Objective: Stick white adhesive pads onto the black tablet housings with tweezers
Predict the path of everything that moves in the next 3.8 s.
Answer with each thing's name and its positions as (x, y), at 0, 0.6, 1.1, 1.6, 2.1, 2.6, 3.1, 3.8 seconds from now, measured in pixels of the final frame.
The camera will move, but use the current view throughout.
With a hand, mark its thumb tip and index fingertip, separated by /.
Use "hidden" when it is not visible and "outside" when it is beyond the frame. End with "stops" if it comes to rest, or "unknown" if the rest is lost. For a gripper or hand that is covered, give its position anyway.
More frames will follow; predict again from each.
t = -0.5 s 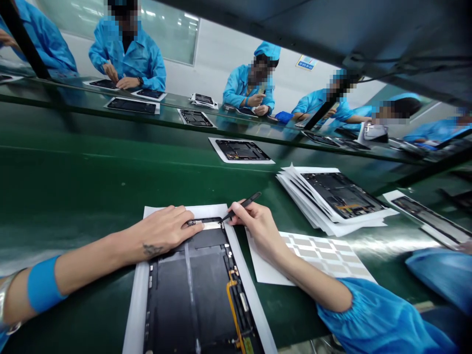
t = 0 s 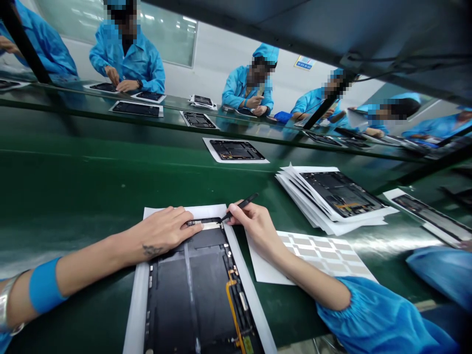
black tweezers: (239, 206) (219, 206) (234, 237) (224, 256) (235, 239) (203, 224) (212, 224) (234, 234)
left hand: (186, 227)/(202, 226) (180, 228)/(197, 227) (183, 229)/(195, 230) (186, 231)/(196, 231) (185, 231)/(199, 229) (184, 229)/(192, 231) stops
right hand: (227, 204)/(229, 218) (213, 210)/(214, 217) (220, 241)/(211, 235) (214, 254)/(202, 244) (220, 239)/(212, 235) (206, 226)/(207, 232) (221, 224)/(217, 227) (227, 228)/(215, 233)

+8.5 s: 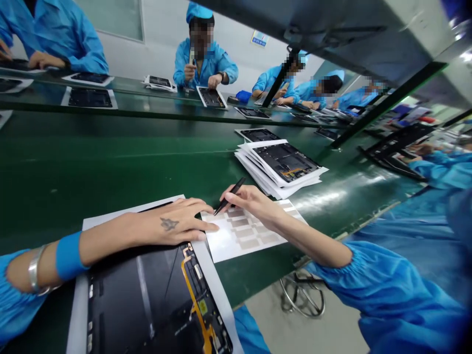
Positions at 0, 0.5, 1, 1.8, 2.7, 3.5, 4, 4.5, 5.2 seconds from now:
black tweezers: (229, 196) (224, 196) (230, 175) (171, 189) (170, 190) (170, 190) (171, 189) (170, 204) (169, 212)
white sheet of adhesive pads: (252, 230) (248, 230) (253, 237) (225, 244) stops
small white adhesive pad: hidden hidden (213, 194) (164, 219) (165, 220) (165, 220) (166, 220) (162, 222) (158, 223)
left hand: (203, 238)/(218, 233) (204, 238)/(219, 234) (194, 228)/(210, 218) (130, 226)/(150, 229) (132, 226)/(148, 230) (132, 226)/(148, 230) (129, 227)/(152, 225) (134, 226)/(152, 225) (136, 226)/(149, 227)
right hand: (223, 194)/(223, 203) (216, 193)/(219, 203) (232, 168)/(229, 179) (158, 187)/(171, 200) (157, 188)/(174, 205) (157, 189)/(174, 203) (157, 190)/(171, 204) (156, 207)/(160, 216) (157, 215)/(157, 221)

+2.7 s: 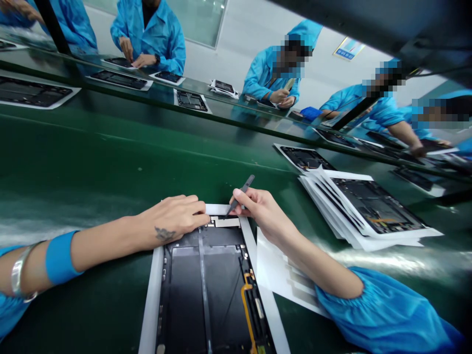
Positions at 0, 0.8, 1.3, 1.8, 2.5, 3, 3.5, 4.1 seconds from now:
black tweezers: (240, 195) (239, 195) (240, 194) (242, 210) (241, 218) (261, 205) (262, 207) (218, 221)
left hand: (192, 216)/(203, 225) (193, 216)/(203, 224) (189, 216)/(208, 222) (194, 217)/(207, 221) (196, 218)/(205, 222) (197, 220)/(213, 221) (198, 219)/(214, 220) (202, 221)/(208, 221)
right hand: (231, 190)/(238, 211) (230, 190)/(236, 208) (229, 191)/(233, 208) (230, 209)/(225, 217) (231, 218)/(224, 222) (254, 201)/(249, 212) (252, 205)/(247, 215) (222, 218)/(222, 227)

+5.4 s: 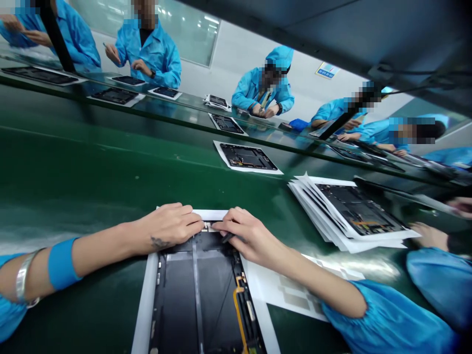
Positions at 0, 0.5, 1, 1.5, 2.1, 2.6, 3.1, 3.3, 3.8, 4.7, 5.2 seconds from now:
black tweezers: (227, 238) (227, 234) (282, 269) (286, 265) (287, 266) (384, 265) (357, 268) (332, 269) (316, 261) (340, 230) (233, 197)
black tablet housing on white liner: (202, 296) (202, 296) (199, 274) (147, 124) (137, 128) stops
black tablet housing on white liner: (248, 157) (248, 157) (248, 157) (248, 157) (231, 147) (215, 195) (192, 257) (186, 274) (186, 274) (202, 297) (203, 292)
white sheet of adhesive pads: (299, 283) (299, 283) (337, 296) (331, 273) (326, 269) (302, 267) (302, 267) (302, 267) (295, 262) (297, 268) (297, 268)
small white adhesive pad: (210, 228) (210, 228) (215, 209) hidden hidden hidden hidden hidden hidden hidden hidden
small white adhesive pad: hidden hidden hidden hidden hidden hidden hidden hidden hidden (294, 238) (219, 222)
left hand: (195, 226)/(199, 228) (194, 222)/(201, 223) (184, 194)/(176, 202) (138, 126)/(138, 119) (202, 157)/(206, 152) unknown
right hand: (229, 230)/(213, 233) (227, 228)/(212, 233) (287, 263)/(263, 250) (290, 259)/(267, 245) (292, 260)/(267, 246) (378, 258)/(350, 234) (358, 270)/(334, 258) (330, 269)/(314, 267) (313, 257)/(303, 261) (346, 224)/(320, 223) (224, 190)/(228, 206)

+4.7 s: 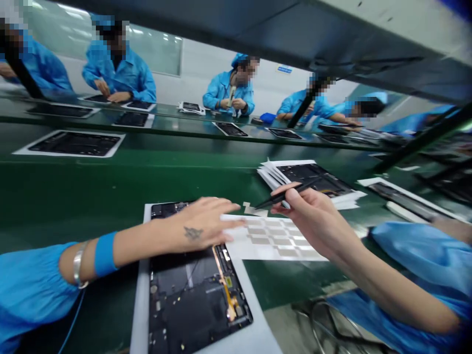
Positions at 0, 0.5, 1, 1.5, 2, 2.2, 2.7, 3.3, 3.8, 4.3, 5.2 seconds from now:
black tweezers: (284, 195) (207, 188) (207, 191) (207, 190) (207, 191) (207, 191) (207, 192) (207, 201) (206, 206) (225, 217) (227, 198)
small white adhesive pad: (255, 209) (199, 211) (198, 214) (198, 214) (198, 214) (199, 214) (200, 215) (198, 215) (196, 215) (201, 216) (201, 215)
left hand: (228, 238)/(240, 224) (174, 217)/(186, 218) (174, 219)/(184, 222) (173, 220)/(183, 221) (173, 220)/(183, 222) (171, 221)/(183, 222) (174, 218)/(189, 217) (177, 218)/(188, 218) (175, 218)/(188, 218) (177, 219)/(190, 219) (179, 220)/(194, 218)
right hand: (284, 188)/(273, 194) (198, 183)/(205, 198) (199, 187)/(209, 203) (198, 187)/(208, 202) (198, 188)/(208, 203) (198, 188)/(208, 202) (198, 190)/(206, 202) (199, 201)/(198, 208) (198, 205)/(196, 212) (215, 219)/(207, 216) (220, 196)/(220, 204)

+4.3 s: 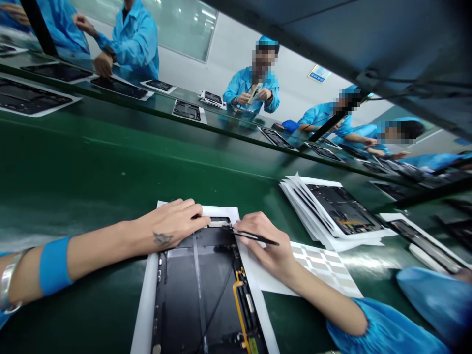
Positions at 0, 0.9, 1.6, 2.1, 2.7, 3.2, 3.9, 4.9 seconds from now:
black tweezers: (254, 237) (253, 211) (251, 210) (207, 219) (232, 219) (242, 235) (242, 240) (348, 218)
black tablet housing on white liner: (203, 292) (203, 292) (203, 292) (203, 292) (203, 292) (203, 292) (203, 292) (173, 166)
right hand: (240, 236)/(231, 230) (248, 207)/(242, 215) (247, 207)/(240, 214) (213, 221)/(213, 228) (229, 221)/(226, 226) (231, 227)/(219, 230) (232, 228)/(221, 227) (338, 216)/(335, 216)

